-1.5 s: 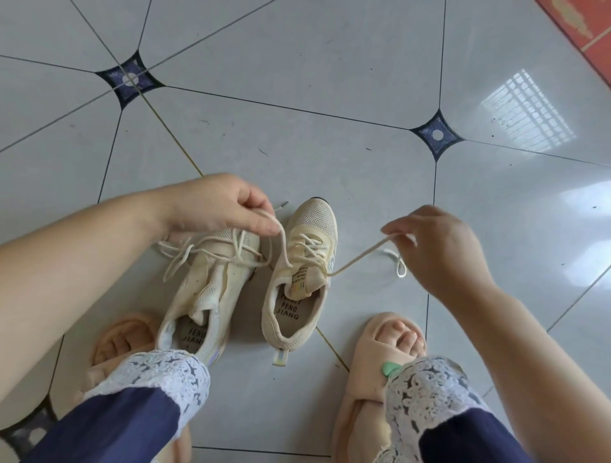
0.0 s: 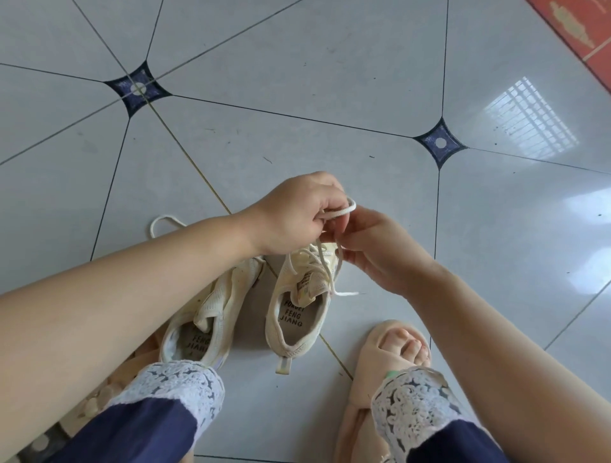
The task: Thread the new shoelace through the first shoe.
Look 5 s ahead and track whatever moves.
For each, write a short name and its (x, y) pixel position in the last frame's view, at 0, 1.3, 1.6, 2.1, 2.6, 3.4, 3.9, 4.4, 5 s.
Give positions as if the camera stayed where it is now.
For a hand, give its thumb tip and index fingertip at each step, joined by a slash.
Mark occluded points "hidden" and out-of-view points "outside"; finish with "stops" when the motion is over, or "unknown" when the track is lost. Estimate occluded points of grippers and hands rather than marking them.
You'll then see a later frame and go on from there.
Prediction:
cream mesh sneaker: (302, 291) (302, 291) (302, 291) (302, 291) (302, 291) (302, 291) (302, 291) (302, 291) (347, 254)
white shoelace: (325, 250) (315, 266) (314, 268) (311, 249) (319, 251) (318, 257) (316, 259) (344, 234) (344, 234)
left hand: (316, 217)/(342, 229) (298, 266)/(291, 266) (261, 255)/(263, 264) (304, 234)/(314, 231) (316, 239)/(319, 234) (266, 246)/(266, 254) (258, 261)/(247, 271) (296, 249)/(302, 218) (239, 315)/(242, 243)
right hand: (333, 244)/(313, 224) (340, 276)/(345, 277) (365, 276)/(357, 280) (314, 240)/(320, 241) (320, 243)/(327, 250) (372, 251)/(371, 254) (371, 250)/(370, 253) (326, 271)/(335, 242) (379, 255)/(359, 230)

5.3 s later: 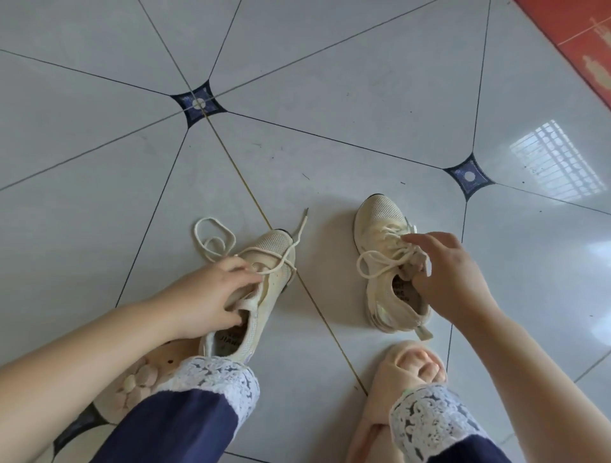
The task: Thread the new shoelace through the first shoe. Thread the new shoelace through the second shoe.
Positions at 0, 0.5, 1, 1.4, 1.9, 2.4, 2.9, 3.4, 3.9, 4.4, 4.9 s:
cream mesh sneaker: (390, 264) (363, 257) stops
cream mesh sneaker: (249, 296) (287, 277) (286, 298) stops
white shoelace: (229, 244) (229, 244) (271, 242) (283, 217) (239, 229) (231, 224) (239, 230) stops
left hand: (245, 316)/(270, 269) (291, 263)/(302, 259) (286, 272)/(283, 247) (295, 224)/(299, 229) (226, 249)/(234, 228) (270, 243)/(269, 258) (275, 260)/(278, 264) (278, 253)/(284, 255) (273, 254)/(265, 270) (280, 253)/(284, 264) (278, 255)/(286, 264)
right hand: (418, 270)/(401, 237) (328, 264)/(310, 246) (329, 259)/(317, 249) (303, 214)/(299, 213) (322, 215)/(305, 216) (293, 243)/(296, 249) (299, 277)/(295, 263) (297, 281)/(291, 265) (297, 282)/(292, 265) (298, 278)/(289, 263) (297, 264)/(297, 260)

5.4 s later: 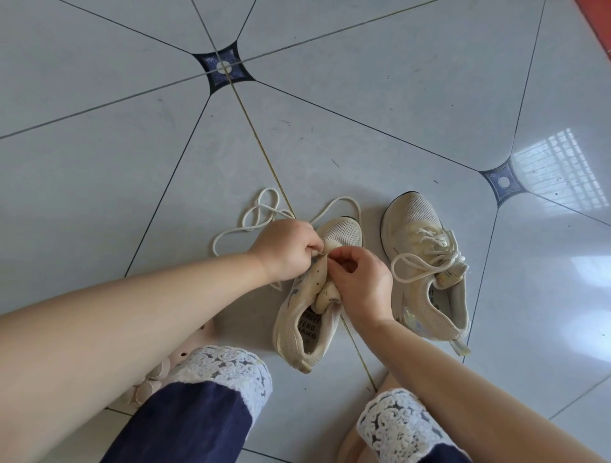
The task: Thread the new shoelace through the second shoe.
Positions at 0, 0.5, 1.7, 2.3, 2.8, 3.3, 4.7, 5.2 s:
cream mesh sneaker: (315, 294) (315, 294) (308, 299) (299, 295) (296, 287) (293, 289) (285, 294) (292, 285)
white shoelace: (276, 215) (276, 214) (282, 223) (273, 215) (286, 224) (334, 228) (281, 213) (367, 214)
left hand: (311, 243)/(321, 252) (336, 254)/(321, 254) (314, 270)/(313, 263) (316, 261)/(316, 236) (299, 245)/(298, 244) (297, 247)/(294, 244) (292, 254)/(291, 250) (289, 252)/(290, 247)
right hand: (325, 258)/(328, 254) (335, 257)/(330, 264) (359, 264)/(361, 270) (318, 248)/(321, 254) (388, 235)/(397, 248) (538, 151)/(535, 149) (301, 244)/(311, 252) (463, 171)/(487, 204)

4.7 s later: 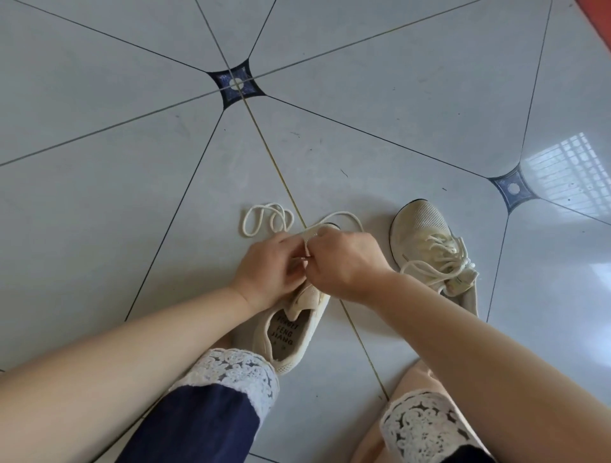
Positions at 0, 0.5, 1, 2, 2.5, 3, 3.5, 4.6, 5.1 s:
white shoelace: (291, 222) (375, 222) (397, 193) (334, 236) (308, 230) stops
left hand: (302, 262)/(301, 258) (299, 259)/(300, 255) (295, 263)/(293, 260) (332, 199)/(338, 180) (280, 177)/(282, 186) (313, 248)/(310, 256) (312, 262)/(315, 265) (316, 264)/(317, 268) (320, 268)/(326, 268)
right hand: (311, 252)/(321, 260) (467, 180)/(491, 212) (524, 106)/(545, 148) (328, 192)/(325, 189) (317, 266)/(328, 280) (326, 279)/(320, 284) (326, 291)/(316, 282) (328, 290)/(315, 278) (336, 280)/(328, 274)

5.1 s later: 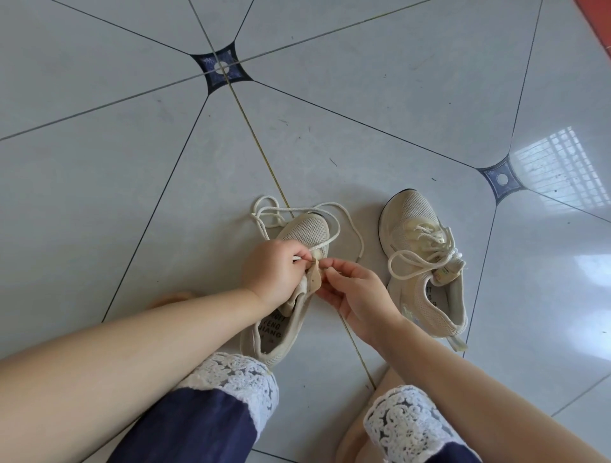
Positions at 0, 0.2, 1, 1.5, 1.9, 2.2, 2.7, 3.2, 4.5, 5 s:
cream mesh sneaker: (289, 290) (292, 292) (292, 292) (293, 292) (297, 294) (296, 296) (297, 296) (298, 293) (301, 318) (301, 318)
white shoelace: (298, 216) (298, 216) (300, 215) (334, 246) (336, 240) (311, 225) (338, 236) (338, 229) (497, 67) hidden
left hand: (307, 258)/(314, 259) (310, 261)/(315, 263) (327, 263)/(320, 249) (318, 261)/(324, 253) (309, 270)/(315, 252) (308, 274)/(319, 248) (313, 271)/(307, 213) (309, 258)/(301, 215) unknown
right hand: (324, 271)/(316, 265) (320, 269)/(321, 264) (328, 263)/(324, 264) (477, 208)/(505, 201) (461, 186)/(465, 191) (323, 262)/(326, 260) (390, 194)/(392, 221) (383, 191)/(389, 222) unknown

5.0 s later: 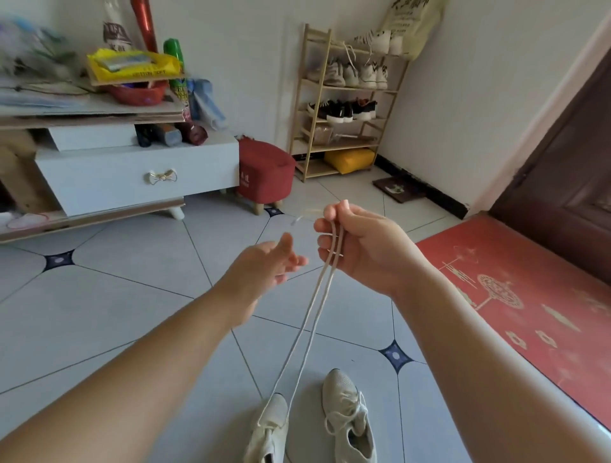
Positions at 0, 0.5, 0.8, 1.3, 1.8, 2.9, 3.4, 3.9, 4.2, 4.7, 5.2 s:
cream mesh sneaker: (268, 434) (268, 434) (268, 434) (268, 434) (259, 448) (256, 450) (256, 451) (255, 449) (255, 449) (256, 451) (254, 446)
white shoelace: (315, 305) (311, 299) (302, 318) (270, 377) (268, 395) (264, 394) (262, 396) (260, 397) (261, 397) (260, 398) (242, 405)
left hand: (291, 234)/(301, 262) (332, 176)/(344, 177) (327, 208)/(336, 209) (264, 336)/(273, 328) (261, 429)/(256, 426) (251, 434)/(255, 425) (243, 435)/(249, 424) (249, 429)/(250, 420) (248, 427)/(249, 420) (247, 433)/(248, 421) (198, 401)/(201, 385)
right hand: (334, 203)/(327, 218) (341, 186)/(319, 200) (344, 193)/(323, 195) (296, 331)/(286, 326) (272, 414)/(271, 418) (262, 421)/(264, 425) (259, 429)/(261, 434) (261, 433)/(262, 434) (256, 431)/(257, 433) (255, 428)/(256, 427) (248, 427)/(248, 421)

